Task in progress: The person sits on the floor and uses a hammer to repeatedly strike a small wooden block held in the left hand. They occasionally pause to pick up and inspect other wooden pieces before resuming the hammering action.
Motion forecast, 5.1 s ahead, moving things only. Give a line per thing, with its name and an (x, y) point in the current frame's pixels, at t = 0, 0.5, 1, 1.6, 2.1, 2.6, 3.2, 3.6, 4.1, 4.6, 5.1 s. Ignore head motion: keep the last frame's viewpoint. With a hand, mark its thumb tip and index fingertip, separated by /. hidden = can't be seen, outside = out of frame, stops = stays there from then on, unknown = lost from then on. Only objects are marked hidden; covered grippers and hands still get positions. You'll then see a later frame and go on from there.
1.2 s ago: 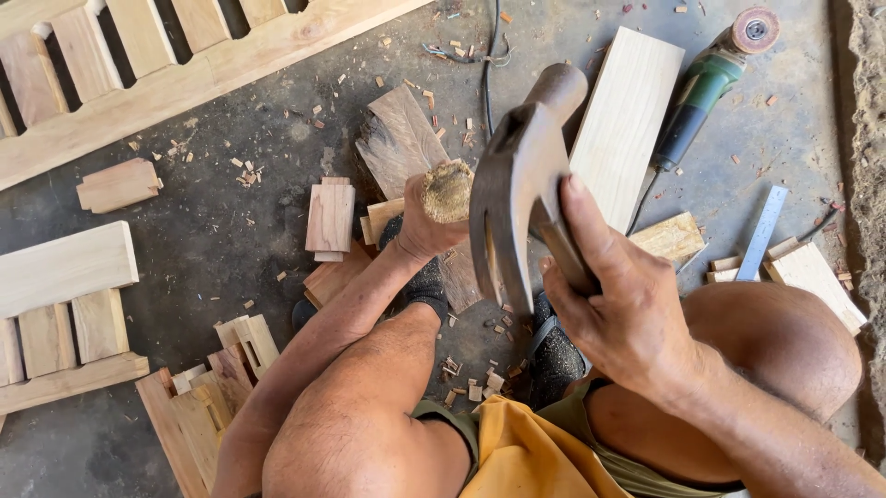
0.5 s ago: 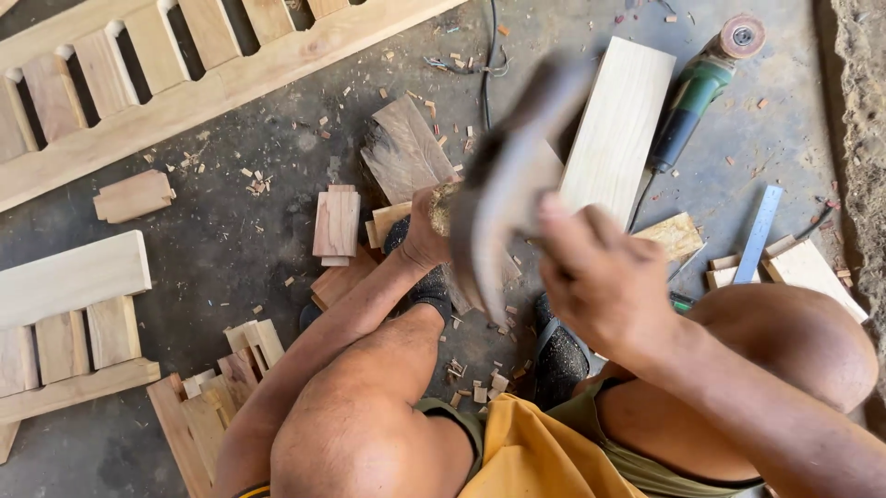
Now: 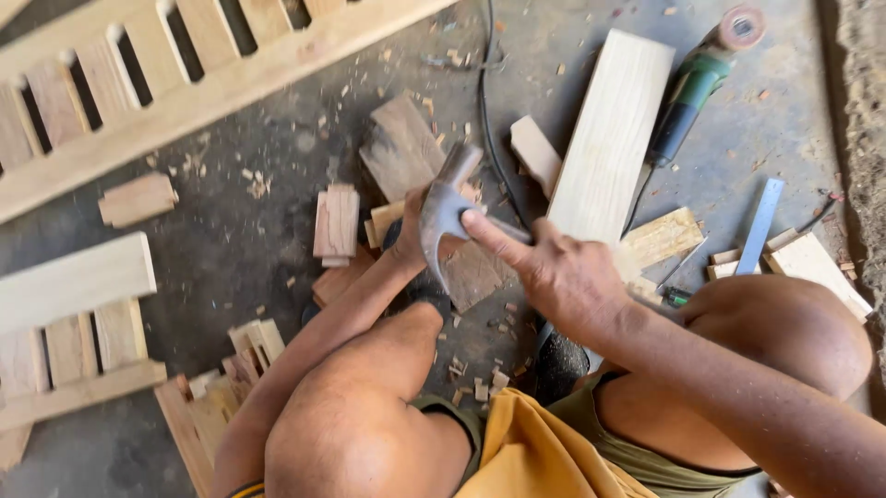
claw hammer: (464, 214) (479, 197) (552, 184) (528, 194) (526, 190) (520, 192) (511, 195) (506, 190) (508, 186) (459, 167) (564, 190)
wooden-handled chisel: (408, 187) (380, 162) (427, 99) (440, 146) (428, 171) (424, 172) (425, 171) (429, 178) (429, 183) (392, 148) (356, 114)
left hand: (481, 224)/(471, 213) (417, 146)/(408, 150) (461, 136)/(451, 121) (476, 155)/(454, 135) (463, 177)/(458, 169) (457, 178)/(462, 176) (458, 177)/(447, 163) (467, 186)/(450, 167) (468, 195)/(449, 167) (468, 199)/(450, 164) (359, 118)/(347, 109)
right hand: (530, 260)/(489, 207) (535, 261)/(495, 185) (562, 255)/(578, 145) (548, 270)/(558, 157) (549, 265)/(556, 152) (543, 269)/(550, 156) (539, 271)/(542, 160) (536, 264)/(531, 162) (535, 243)/(543, 165) (519, 236)/(488, 165) (552, 246)/(565, 134)

